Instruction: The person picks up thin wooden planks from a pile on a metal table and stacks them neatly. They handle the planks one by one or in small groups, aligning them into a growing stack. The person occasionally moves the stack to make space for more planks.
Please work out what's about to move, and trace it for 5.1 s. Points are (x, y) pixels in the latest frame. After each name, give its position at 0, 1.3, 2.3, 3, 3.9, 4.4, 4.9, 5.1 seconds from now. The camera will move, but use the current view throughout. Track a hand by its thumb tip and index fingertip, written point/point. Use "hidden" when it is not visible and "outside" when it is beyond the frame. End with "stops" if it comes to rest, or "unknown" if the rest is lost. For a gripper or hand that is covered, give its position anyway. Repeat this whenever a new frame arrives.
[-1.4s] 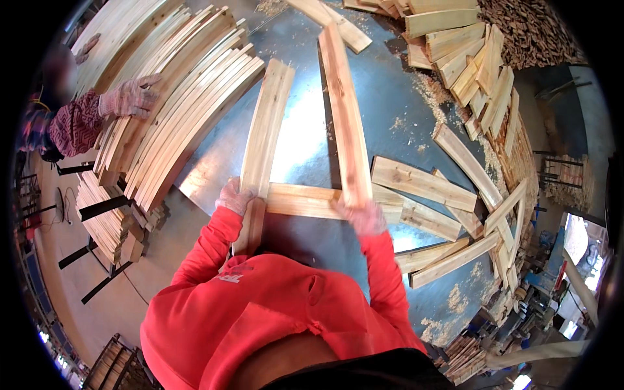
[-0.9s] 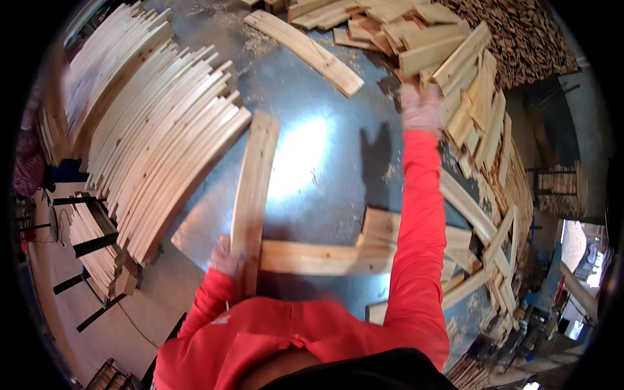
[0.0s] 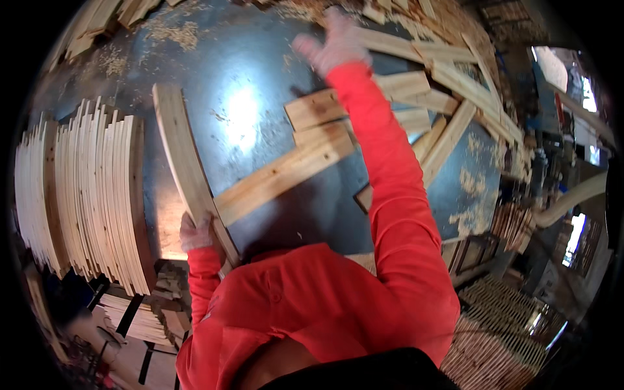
long pale wooden plank: (190, 171) (273, 172) (231, 166) (217, 146) hidden hidden hidden hidden
knotted wooden plank: (285, 174) (280, 162) (242, 156) (225, 148) hidden hidden hidden hidden
wide knotted wooden plank: (361, 97) (361, 97) (361, 97) (361, 97) (361, 97) (361, 97) (308, 131) (287, 160)
pale wooden plank: (395, 123) (395, 123) (299, 141) (262, 146) hidden hidden hidden hidden
yellowish wooden plank: (421, 148) (421, 148) (350, 159) (249, 123) hidden hidden hidden hidden
stack of wooden planks: hidden hidden hidden hidden (249, 184) (210, 187) stops
long pale wooden plank: hidden hidden hidden (314, 13) (380, 200) (363, 212) (335, 132) (318, 151)
left hand: (205, 213)/(199, 210) (291, 220)/(266, 201) (238, 229)/(213, 215) (258, 225)/(205, 212) (261, 222)/(225, 197) (214, 231)/(180, 205) (284, 211)/(244, 182) (287, 202)/(275, 193)
right hand: (304, 44)/(335, 13) (285, 260)/(279, 208) (322, 160)/(323, 112) (360, 35)/(374, 11) (266, 243)/(263, 206) (368, 216)/(344, 194) (318, 43)/(300, 46) (306, 94)/(302, 98)

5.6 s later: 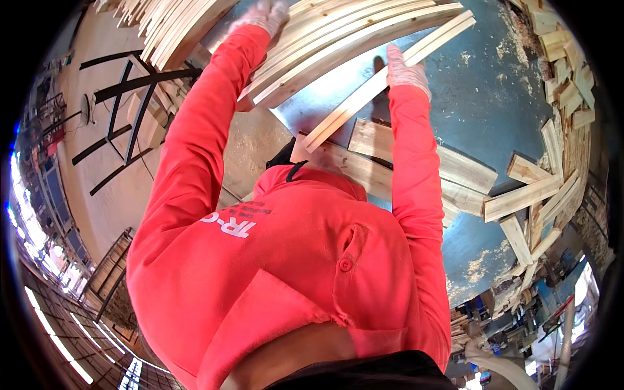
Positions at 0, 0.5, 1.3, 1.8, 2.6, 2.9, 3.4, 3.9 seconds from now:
stack of wooden planks: (327, 39) (350, 53) (370, 43) (370, 43) (370, 43) (373, 32) (364, 41) (364, 41)
long pale wooden plank: (382, 80) (367, 76) hidden hidden hidden hidden hidden hidden
pale wooden plank: (429, 156) (429, 156) (497, 185) (526, 234) stops
dark-knotted wooden plank: (361, 171) (361, 171) (361, 171) (361, 171) (411, 150) (380, 58) hidden hidden
wide wooden plank: hidden hidden hidden hidden (521, 249) (521, 249) (475, 173) (462, 160)
pale wooden plank: hidden hidden hidden hidden hidden hidden (526, 244) (497, 207)
left hand: (290, 21)/(268, 4) (339, 94)/(327, 32) (321, 91)/(324, 30) (314, 85)/(306, 30) (305, 72)/(300, 23) (317, 79)/(314, 27) (473, 185)/(536, 150) (418, 165)/(413, 152)
right hand: (385, 48)/(409, 61) (381, 46)/(384, 63) (518, 151)/(529, 150) (358, 156)/(396, 125) (423, 228)/(446, 201) (385, 70)/(393, 74) (473, 202)/(502, 185) (517, 232)/(533, 219)

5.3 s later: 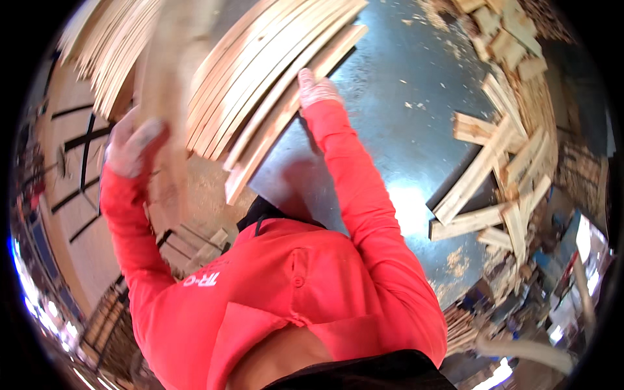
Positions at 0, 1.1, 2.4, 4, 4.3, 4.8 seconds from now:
stack of wooden planks: (258, 68) (258, 68) (258, 68) (258, 68) (259, 76) (250, 89)
thin wooden plank: hidden (418, 176) (118, 42) (148, 51) stops
thin wooden plank: hidden (472, 220) (389, 155) (368, 107) (322, 86) hidden
pale wooden plank: hidden hidden hidden (477, 175) (422, 156) (340, 126)
left hand: (156, 123)/(163, 110) (387, 155)/(367, 133) (122, 52)/(114, 46) (335, 132)/(319, 128) (311, 131)/(312, 97) (326, 152)/(315, 133)
right hand: (306, 69)/(314, 89) (422, 168)/(444, 175) (356, 193)/(369, 185) (450, 154)/(476, 180) (388, 189)/(405, 171) (324, 144)/(331, 131)

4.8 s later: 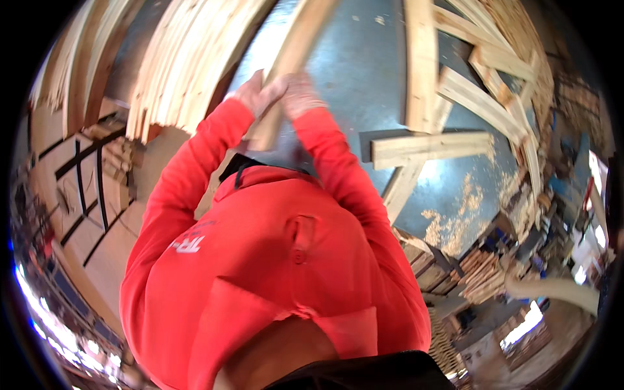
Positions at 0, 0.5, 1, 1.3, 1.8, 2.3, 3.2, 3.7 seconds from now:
stack of wooden planks: (190, 58) (224, 31) (220, 43) (220, 43) (220, 44) (216, 53) (223, 49) (223, 26)
pale wooden plank: (291, 63) (262, 36) hidden hidden hidden hidden hidden hidden
knotted wooden plank: (421, 63) (402, 40) (379, 70) (384, 64) (267, 35) hidden hidden hidden
pale wooden plank: (483, 102) (483, 102) (452, 78) (416, 78) (279, 37) hidden hidden hidden
wide pale wooden plank: (432, 148) (432, 148) (432, 148) (432, 148) (416, 136) (417, 91) (298, 18) hidden
long knotted wooden plank: (405, 180) (405, 180) (405, 180) (405, 180) (405, 180) (403, 132) (285, 20) hidden
left hand: (280, 89)/(267, 77) (242, 80)/(225, 51) (326, 100)/(324, 92) (331, 109)/(319, 84) (235, 100)/(217, 74) (315, 109)/(290, 76) (273, 102)/(260, 67) (259, 117)/(215, 90)
right hand: (281, 85)/(287, 74) (362, 80)/(393, 79) (434, 63)/(445, 77) (356, 85)/(377, 80) (423, 157)/(443, 124) (389, 139)/(415, 126) (276, 61)/(289, 44) outside

